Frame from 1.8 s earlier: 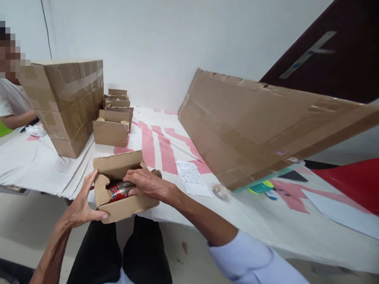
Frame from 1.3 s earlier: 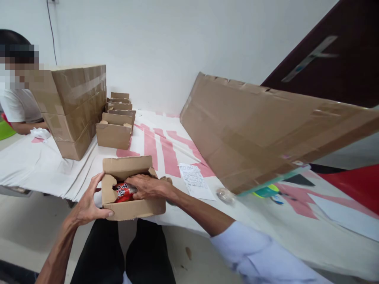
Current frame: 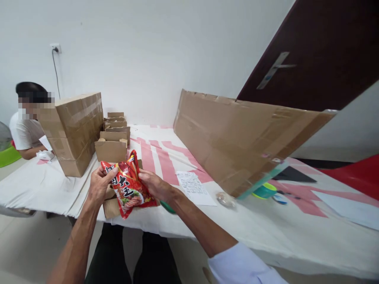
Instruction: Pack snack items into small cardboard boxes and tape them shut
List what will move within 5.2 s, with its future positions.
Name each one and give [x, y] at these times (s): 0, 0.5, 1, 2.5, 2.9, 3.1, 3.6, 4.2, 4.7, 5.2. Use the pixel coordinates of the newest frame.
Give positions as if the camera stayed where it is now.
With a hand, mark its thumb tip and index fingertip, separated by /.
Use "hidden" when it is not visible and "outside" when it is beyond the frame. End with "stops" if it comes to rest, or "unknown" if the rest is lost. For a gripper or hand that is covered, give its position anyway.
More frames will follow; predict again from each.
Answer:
small open cardboard box: [113, 207] [113, 207] [113, 207] [113, 207] [113, 207] [113, 207] [113, 207] [113, 207] [129, 189] [137, 202]
red snack packet: [129, 185] [128, 186] [132, 184] [126, 168] [124, 166] [124, 167] [123, 161] [120, 155] [141, 130] [122, 157]
left hand: [118, 168]/[116, 168] [117, 166]/[114, 163] [122, 172]/[121, 167] [121, 176]/[118, 166] [123, 178]/[116, 169] [122, 178]/[115, 170] [120, 173]/[113, 166] [119, 165]/[110, 159] [117, 183]/[110, 168] [119, 218]/[116, 187]
right hand: [136, 176]/[128, 176] [133, 177]/[129, 174] [138, 172]/[133, 173] [134, 178]/[130, 172] [130, 173]/[128, 173] [128, 173]/[126, 174] [128, 169]/[125, 168] [125, 160]/[125, 158] [150, 139]/[151, 137] [128, 158]/[131, 159]

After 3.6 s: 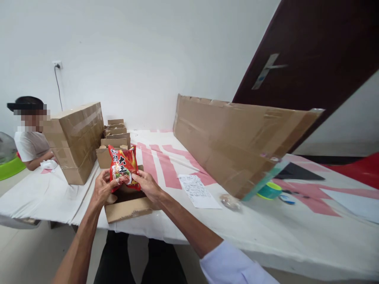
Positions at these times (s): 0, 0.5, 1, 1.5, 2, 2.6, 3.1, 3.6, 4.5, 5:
small open cardboard box: [129, 202] [129, 202] [131, 195] [141, 210] [139, 203] [139, 206] [138, 202] [120, 173] [118, 173] [117, 168]
red snack packet: [124, 167] [121, 162] [138, 138] [124, 164] [118, 170] [122, 175] [117, 165] hidden hidden hidden
left hand: [122, 179]/[115, 172] [121, 171]/[112, 166] [119, 189]/[112, 174] [122, 224]/[119, 194] [119, 204]/[116, 185] [114, 180]/[118, 173] [111, 162]/[107, 163] [103, 151]/[102, 157] [123, 191]/[123, 193] [121, 181]/[119, 187]
right hand: [129, 175]/[127, 174] [126, 166]/[126, 164] [148, 145]/[150, 143] [130, 164]/[132, 165] [138, 162]/[140, 165] [146, 180]/[146, 185] [143, 176]/[146, 182] [128, 159]/[134, 162] [151, 183]/[150, 181] [169, 210]/[165, 202]

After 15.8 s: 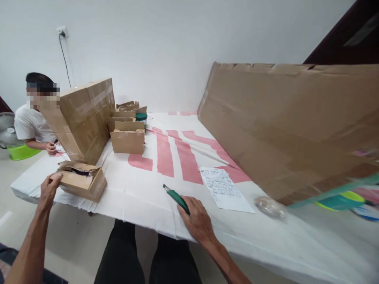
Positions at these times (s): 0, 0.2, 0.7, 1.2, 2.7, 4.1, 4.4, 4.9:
small cardboard box with torn tape: [82, 181] [100, 186] [124, 189] [129, 191] [148, 196] [129, 204] [133, 205] [141, 209]
left hand: [62, 174]/[59, 174] [81, 181]/[78, 181] [105, 190]/[98, 177] [113, 194]/[106, 177] [130, 226]/[114, 188] [129, 232]/[104, 199] [134, 232]/[110, 203] [150, 250]/[120, 207]
right hand: [180, 205]/[178, 198] [180, 205]/[179, 198] [182, 205]/[180, 198] [182, 205]/[180, 198] [182, 212]/[184, 205] [148, 236]/[137, 226] [126, 235]/[121, 233] [132, 234]/[129, 233]

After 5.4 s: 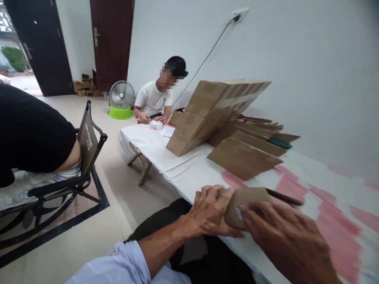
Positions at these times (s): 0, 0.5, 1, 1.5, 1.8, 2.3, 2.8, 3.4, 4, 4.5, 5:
small cardboard box with torn tape: [255, 207] [253, 199] [253, 199] [256, 202] [257, 202] [258, 203] [259, 202] [262, 205] stops
left hand: [242, 237]/[234, 188] [235, 219]/[234, 180] [237, 219]/[236, 182] [239, 221]/[240, 184] [239, 221]/[241, 185] [241, 221]/[242, 185] [240, 219]/[244, 185] [239, 220]/[246, 187] stops
right hand: [249, 211]/[237, 215] [253, 202]/[248, 207] [250, 202]/[247, 209] [252, 205]/[247, 211] [252, 205]/[248, 211] [255, 206]/[251, 212] [261, 209]/[252, 212] [259, 210]/[252, 215] [258, 210]/[252, 215] [257, 210]/[252, 215] [261, 213]/[253, 214]

